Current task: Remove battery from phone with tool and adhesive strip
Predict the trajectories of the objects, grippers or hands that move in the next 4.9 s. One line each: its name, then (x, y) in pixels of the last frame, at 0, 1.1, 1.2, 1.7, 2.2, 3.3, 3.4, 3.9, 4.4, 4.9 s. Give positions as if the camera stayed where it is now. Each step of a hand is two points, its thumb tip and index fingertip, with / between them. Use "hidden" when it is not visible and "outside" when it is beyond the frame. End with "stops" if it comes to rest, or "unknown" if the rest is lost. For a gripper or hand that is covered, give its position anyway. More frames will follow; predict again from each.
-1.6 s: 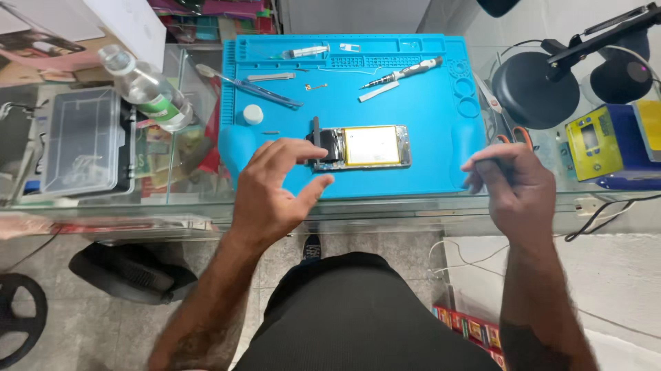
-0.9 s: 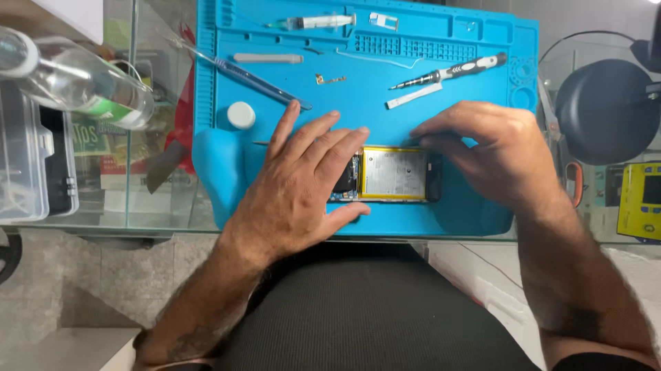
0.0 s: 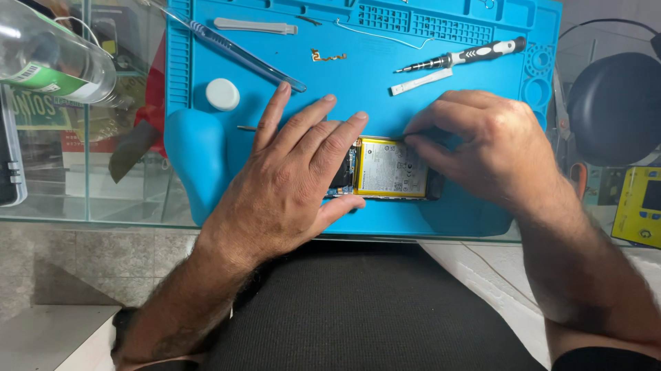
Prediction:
thin translucent plastic pry strip: (407, 137) (395, 137) (396, 137) (409, 133) (461, 133) (493, 206) (492, 207) (434, 258) (471, 243) (385, 252)
left hand: (366, 204)/(363, 119) (366, 205)/(359, 115) (365, 204)/(359, 114) (363, 206)/(358, 113) (360, 202)/(360, 116) (373, 204)/(373, 127) (371, 202)/(373, 130) (379, 206)/(380, 131) (368, 205)/(367, 132) (367, 272)/(373, 249)
right hand: (411, 135)/(417, 135) (400, 140)/(402, 134) (405, 141)/(405, 134) (415, 140)/(422, 130) (469, 133)/(464, 124) (496, 201)/(496, 199) (493, 201)/(496, 202) (443, 257)/(443, 248) (480, 239)/(482, 237) (381, 244)/(402, 237)

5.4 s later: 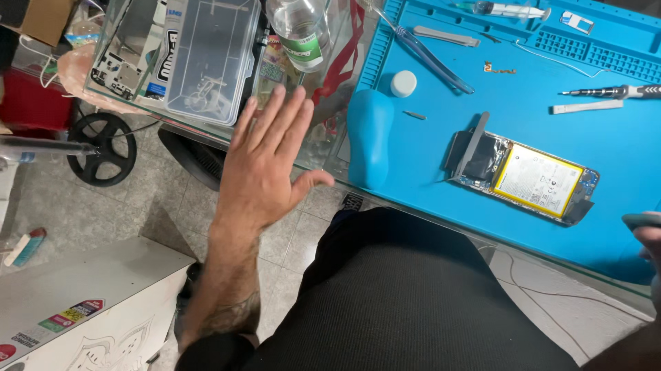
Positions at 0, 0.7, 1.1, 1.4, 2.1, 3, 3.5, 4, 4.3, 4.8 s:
thin translucent plastic pry strip: (525, 250) (527, 254) (527, 222) (545, 220) (588, 232) (560, 152) (546, 180) (531, 225) (526, 232) (510, 239)
left hand: (340, 180)/(311, 101) (461, 255)/(464, 211) (528, 221)/(502, 217) (539, 197)/(510, 209) (590, 282)/(544, 259) (507, 204)/(545, 111) (541, 189)/(532, 175) (505, 224)/(506, 208) (499, 230)/(500, 213) (501, 235)/(494, 221)

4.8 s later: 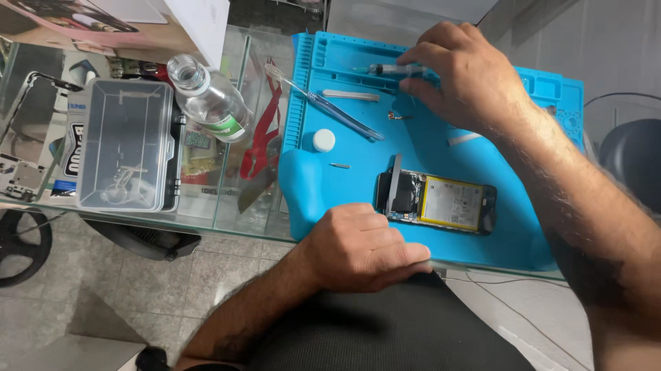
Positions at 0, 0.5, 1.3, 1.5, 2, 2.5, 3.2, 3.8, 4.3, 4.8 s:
thin translucent plastic pry strip: (439, 267) (442, 258) (450, 247) (450, 244) stops
clear syringe with green needle hub: (399, 70) (434, 108) (572, 218) (581, 207) (593, 195) (567, 196) (558, 209) stops
left hand: (431, 264)/(423, 253) (429, 260)/(420, 246) (430, 245)/(431, 235) (426, 241)/(429, 233) (424, 239)/(429, 230) stops
right hand: (408, 82)/(406, 55) (430, 116)/(445, 96) (563, 219)/(586, 216) (581, 211)/(600, 203) (605, 202)/(609, 192) (568, 201)/(589, 195) (562, 210)/(586, 198) (556, 208)/(580, 197) (557, 207)/(583, 193) (558, 208)/(585, 191)

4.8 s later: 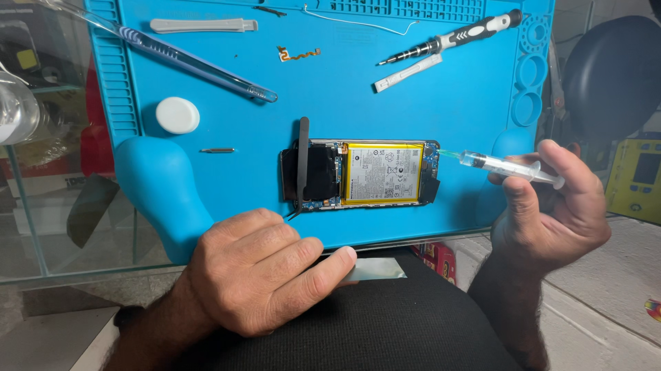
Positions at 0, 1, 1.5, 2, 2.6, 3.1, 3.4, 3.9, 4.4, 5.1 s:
clear syringe with green needle hub: (508, 169) (508, 168) (510, 168) (513, 201) (490, 216) stops
right hand: (513, 174)/(547, 145) (513, 171)/(547, 144) (516, 174)/(550, 144) (522, 211)/(553, 179) (497, 224)/(523, 198) (498, 221)/(525, 193) stops

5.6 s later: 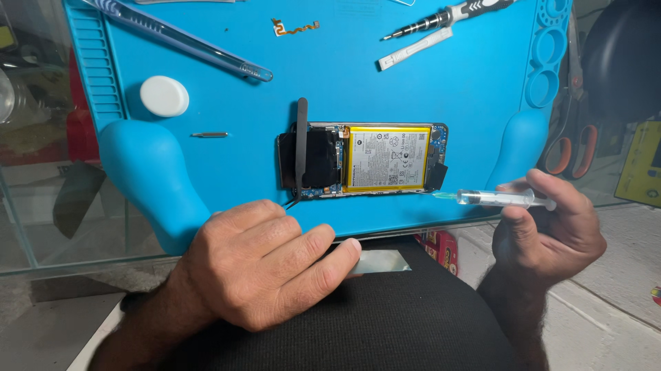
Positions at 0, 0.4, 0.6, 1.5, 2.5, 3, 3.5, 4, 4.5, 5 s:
clear syringe with green needle hub: (500, 199) (500, 198) (501, 198) (501, 198) (502, 198) (501, 198) (500, 198) (505, 200) (531, 193) (533, 192)
right hand: (509, 206)/(539, 176) (510, 206)/(538, 174) (508, 205)/(538, 174) (508, 204)/(538, 172) (510, 206)/(537, 173) (508, 205)/(536, 172) (508, 205)/(536, 172) (514, 207)/(543, 172) (538, 200)/(569, 169) (539, 200)/(579, 170)

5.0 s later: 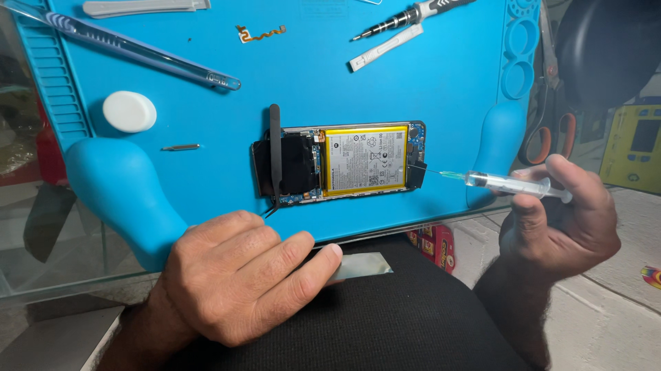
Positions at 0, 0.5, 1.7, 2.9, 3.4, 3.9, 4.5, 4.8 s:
thin translucent plastic pry strip: (362, 266) (362, 267) (363, 266) (361, 267) (354, 271) (353, 271) (355, 271) (351, 276)
clear syringe with green needle hub: (512, 185) (510, 186) (505, 187) (522, 170) (491, 143) (490, 141) (494, 141) (500, 137)
left hand: (327, 271)/(335, 255) (327, 271)/(333, 255) (328, 267)/(335, 253) (327, 268)/(333, 254) (322, 270)/(325, 256) (320, 272)/(326, 258) (323, 271)/(328, 258) (320, 271)/(321, 262)
right hand: (517, 194)/(555, 161) (516, 194)/(552, 163) (510, 197)/(545, 167) (528, 179)/(558, 146) (497, 152)/(526, 114) (497, 150)/(525, 112) (501, 149)/(530, 112) (500, 143)/(531, 130)

